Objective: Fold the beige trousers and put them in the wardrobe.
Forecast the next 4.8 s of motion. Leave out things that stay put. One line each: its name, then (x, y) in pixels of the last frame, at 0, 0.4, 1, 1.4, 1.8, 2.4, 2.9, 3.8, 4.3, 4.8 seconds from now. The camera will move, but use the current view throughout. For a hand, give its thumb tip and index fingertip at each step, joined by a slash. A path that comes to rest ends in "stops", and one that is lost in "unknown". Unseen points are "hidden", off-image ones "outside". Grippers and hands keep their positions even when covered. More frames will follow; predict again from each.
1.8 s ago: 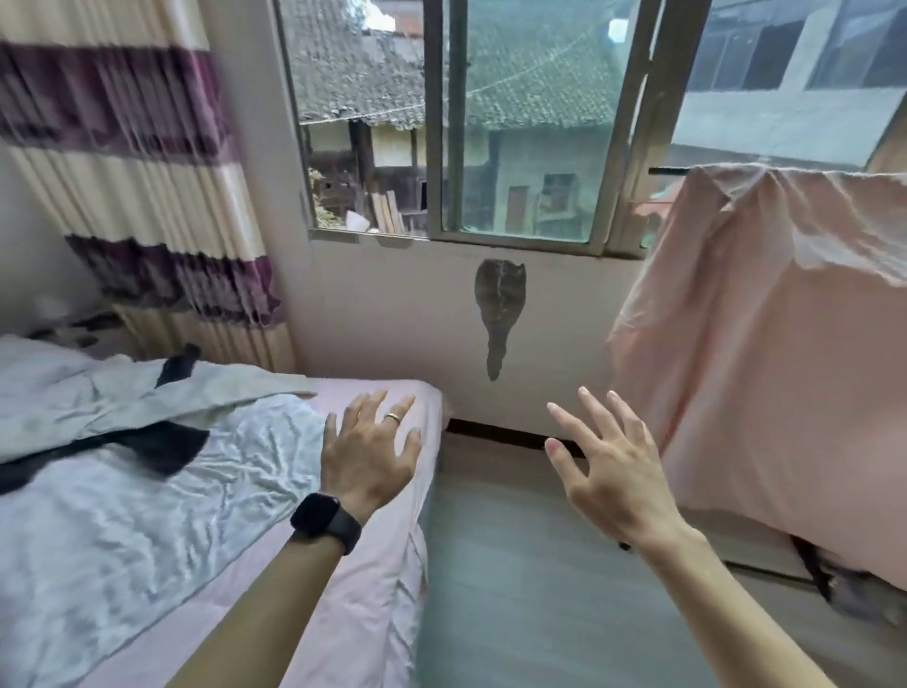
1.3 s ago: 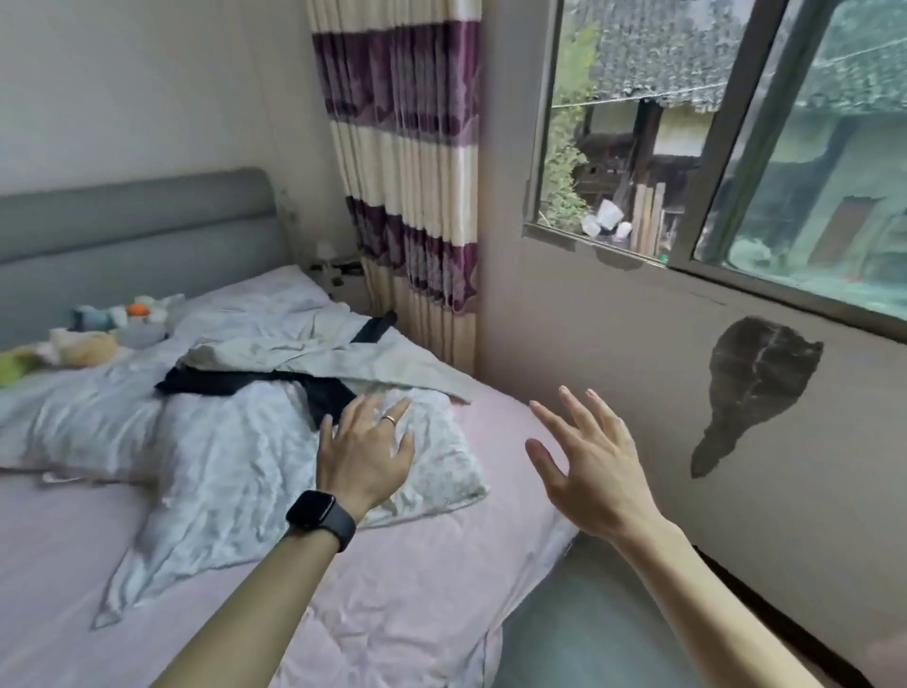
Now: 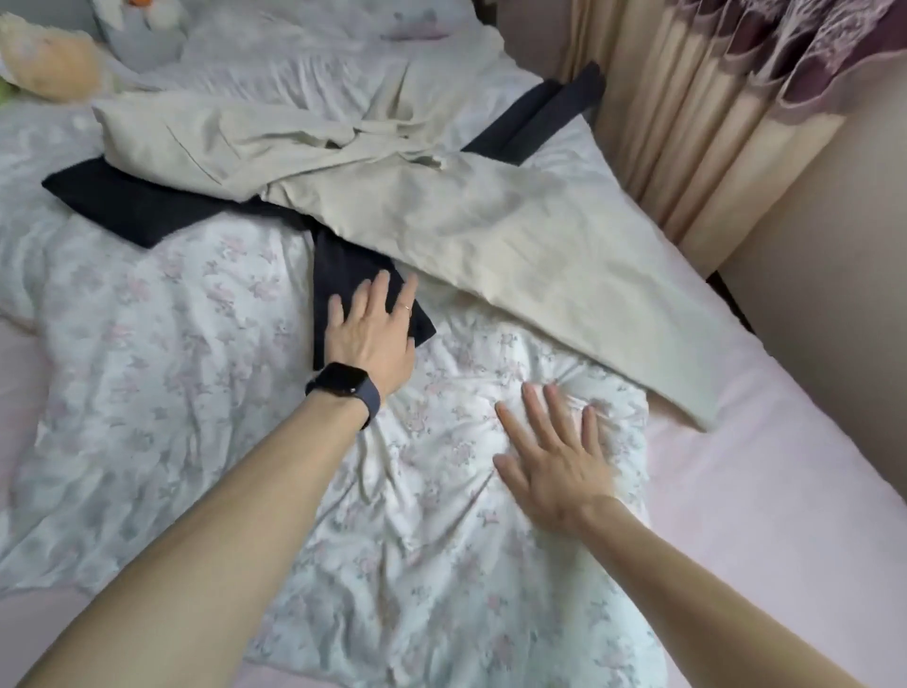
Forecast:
beige cargo trousers: (390, 192) (408, 203) (398, 239) (363, 618) outside outside outside hidden hidden hidden
left hand: (408, 337)/(405, 271) (423, 272)/(439, 264) (515, 548)/(522, 515) outside outside unknown
right hand: (500, 449)/(504, 397) (493, 438)/(496, 390) (581, 541)/(583, 527) unknown

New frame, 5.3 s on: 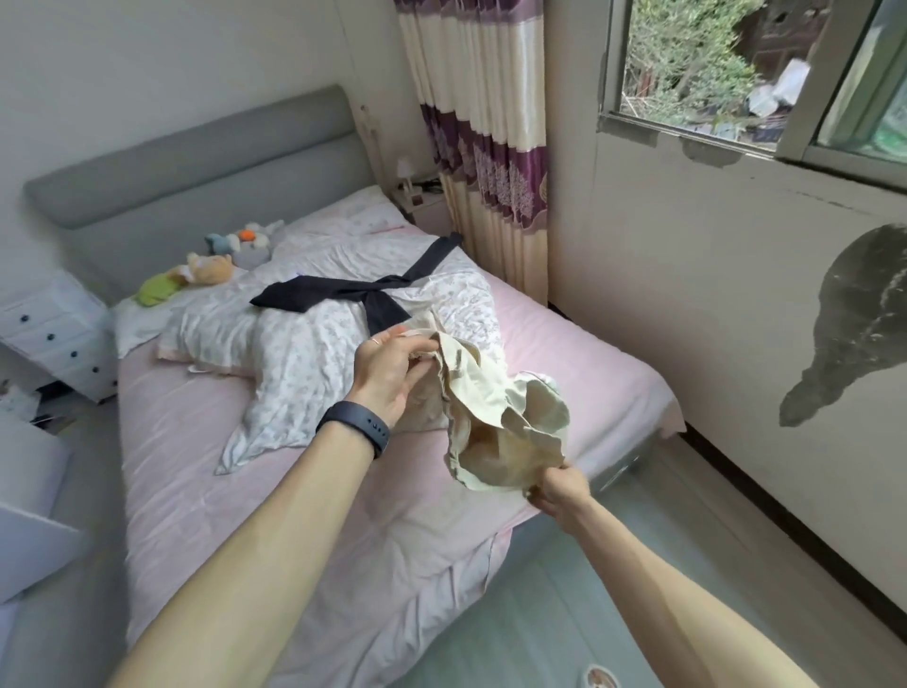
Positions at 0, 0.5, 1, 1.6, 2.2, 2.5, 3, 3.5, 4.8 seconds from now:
beige cargo trousers: (489, 404) (427, 379) (468, 444) (602, 600) outside outside (540, 597) (391, 389) (404, 416)
left hand: (435, 349)/(418, 329) (249, 263)/(235, 270) (183, 291)/(141, 355) outside (260, 663)/(180, 548) (179, 639)/(163, 631) (174, 526)/(180, 509) (219, 303)/(219, 309) (392, 394)/(378, 391)
right hand: (538, 473)/(533, 465) (531, 237)/(576, 221) (645, 181)/(593, 161) outside (633, 305)/(653, 296) (609, 356)/(612, 300) (585, 318)/(585, 313) (406, 229)/(410, 234) (406, 351)/(407, 346)

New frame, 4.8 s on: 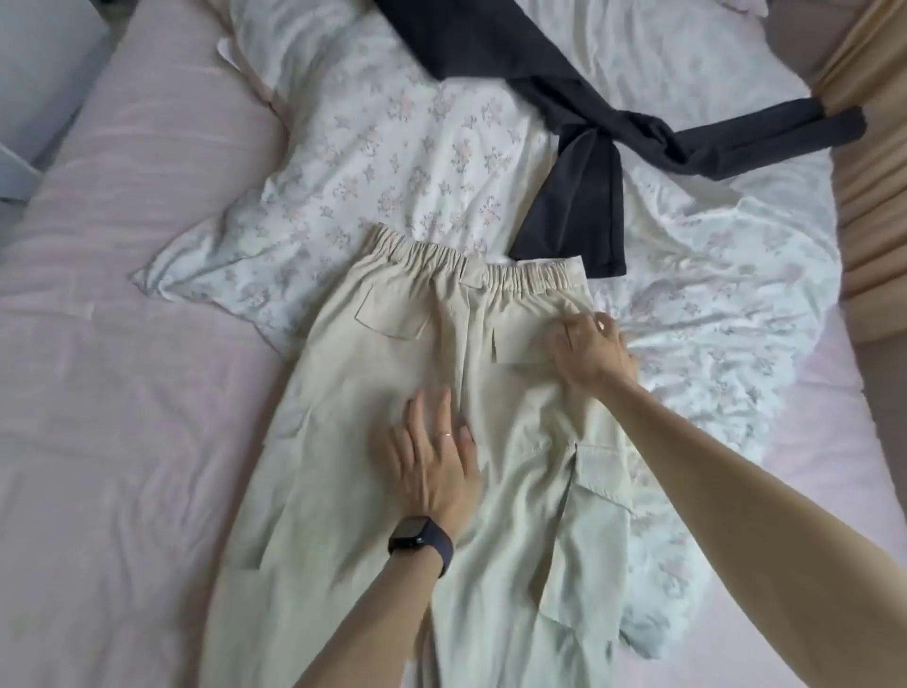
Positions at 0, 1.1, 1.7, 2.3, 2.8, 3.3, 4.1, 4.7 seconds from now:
beige cargo trousers: (453, 475) (354, 486) (345, 475) (352, 425) (365, 410) (352, 464) (319, 642) (287, 685)
left hand: (462, 430)/(445, 392) (289, 580)/(293, 552) (232, 535)/(242, 517) (324, 352)/(312, 356) (317, 336)/(305, 336) (277, 526)/(249, 476) outside outside
right hand: (559, 335)/(569, 316) (363, 280)/(390, 259) (333, 432)/(349, 378) (367, 273)/(381, 235) (375, 251)/(379, 219) (336, 628)/(365, 555) outside outside

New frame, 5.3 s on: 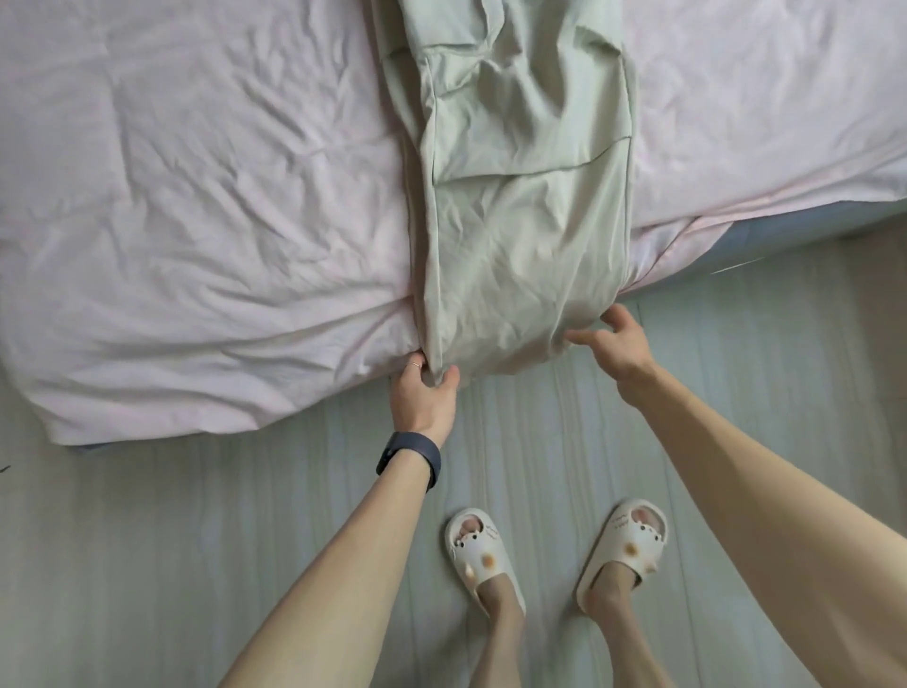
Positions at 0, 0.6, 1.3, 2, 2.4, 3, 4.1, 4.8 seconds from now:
beige cargo trousers: (517, 149) (519, 162) (548, 132) (559, 158) (552, 165) (579, 173) hidden outside
left hand: (453, 366)/(443, 363) (444, 402)/(439, 424) (444, 495)/(436, 504) (419, 525)/(434, 558) (447, 527)/(433, 570) (450, 569)/(464, 569) outside outside
right hand: (566, 337)/(582, 312) (566, 359)/(578, 337) (722, 477)/(728, 486) (713, 515)/(734, 519) (732, 523)/(743, 531) (787, 543)/(790, 544) outside outside

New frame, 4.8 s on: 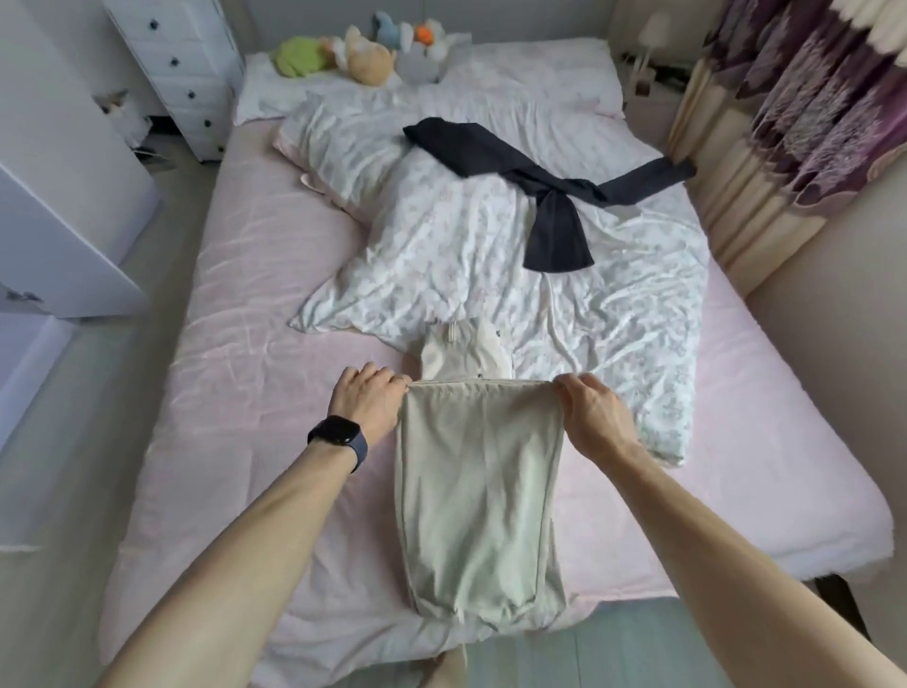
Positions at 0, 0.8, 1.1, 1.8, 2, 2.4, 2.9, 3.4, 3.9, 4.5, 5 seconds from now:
beige cargo trousers: (479, 475) (471, 408) (469, 409) (471, 408) (470, 410) (465, 419) (467, 415) (475, 418) (476, 418) (472, 414) (473, 423)
left hand: (390, 385)/(405, 376) (419, 321)/(419, 324) (459, 361)/(452, 334) (437, 472)/(425, 454) (433, 503)/(407, 483) (397, 506)/(387, 514) (414, 489)/(397, 488) (444, 495)/(437, 506) (458, 503)/(443, 499) (426, 494)/(405, 504) (454, 524)/(451, 484)
right hand: (563, 387)/(553, 381) (513, 319)/(510, 318) (473, 359)/(475, 335) (506, 468)/(519, 442) (518, 500)/(541, 489) (563, 499)/(563, 512) (526, 488)/(536, 515) (556, 496)/(559, 513) (555, 487)/(558, 507) (538, 493)/(546, 497) (507, 510)/(516, 477)

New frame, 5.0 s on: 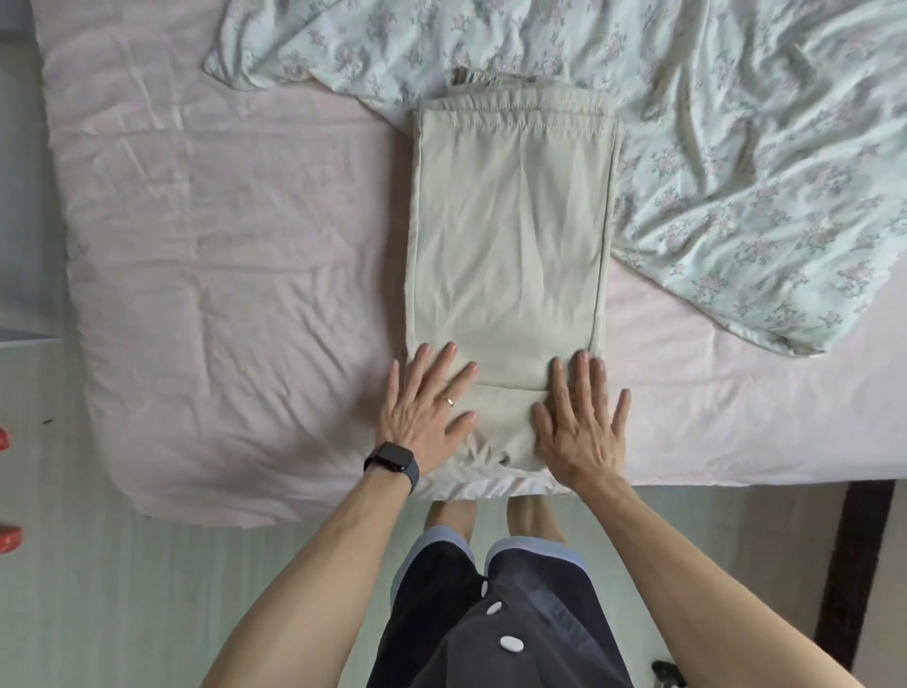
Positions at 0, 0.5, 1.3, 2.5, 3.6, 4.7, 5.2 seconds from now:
beige cargo trousers: (510, 277) (511, 270) (511, 274) (515, 327) (508, 302) (508, 305) (440, 389)
left hand: (470, 415)/(469, 363) (495, 332)/(496, 285) (447, 444)/(470, 395) (461, 270)/(445, 242) (493, 298)/(501, 245) (485, 299)/(442, 258) (382, 367)/(302, 315)
right hand: (542, 404)/(563, 361) (516, 331)/(531, 288) (543, 450)/(531, 395) (586, 271)/(600, 243) (532, 278)/(560, 238) (541, 296)/(576, 269) (479, 365)/(514, 305)

